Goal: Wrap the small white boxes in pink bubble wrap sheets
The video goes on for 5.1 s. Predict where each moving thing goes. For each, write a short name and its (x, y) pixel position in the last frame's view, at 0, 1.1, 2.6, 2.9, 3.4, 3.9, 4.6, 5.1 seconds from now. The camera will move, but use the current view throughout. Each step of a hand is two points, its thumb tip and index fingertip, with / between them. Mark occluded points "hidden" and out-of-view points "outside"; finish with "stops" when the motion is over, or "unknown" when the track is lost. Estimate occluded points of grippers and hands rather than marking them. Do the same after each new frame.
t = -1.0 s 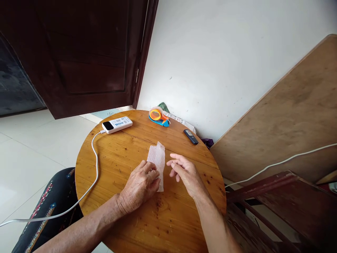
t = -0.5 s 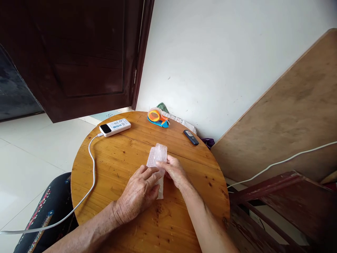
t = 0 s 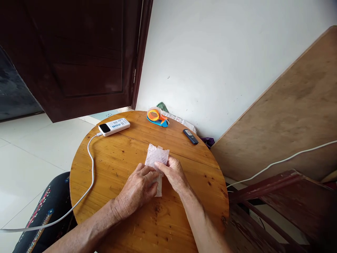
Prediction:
small white box in pink bubble wrap: (156, 169) (152, 188) (155, 175) (156, 176) (155, 173) stops
left hand: (153, 181)/(159, 179) (146, 189)/(156, 174) (157, 175)/(157, 162) (156, 179)/(156, 157) (152, 172)/(151, 155) (153, 170)/(151, 154) (153, 169)/(152, 154) (153, 166)/(152, 155)
right hand: (155, 162)/(155, 162) (161, 192)/(152, 179) (157, 178)/(155, 165) (160, 164)/(156, 167) (157, 160)/(154, 161) (159, 157)/(159, 167) (161, 158)/(158, 164) (161, 170)/(152, 168)

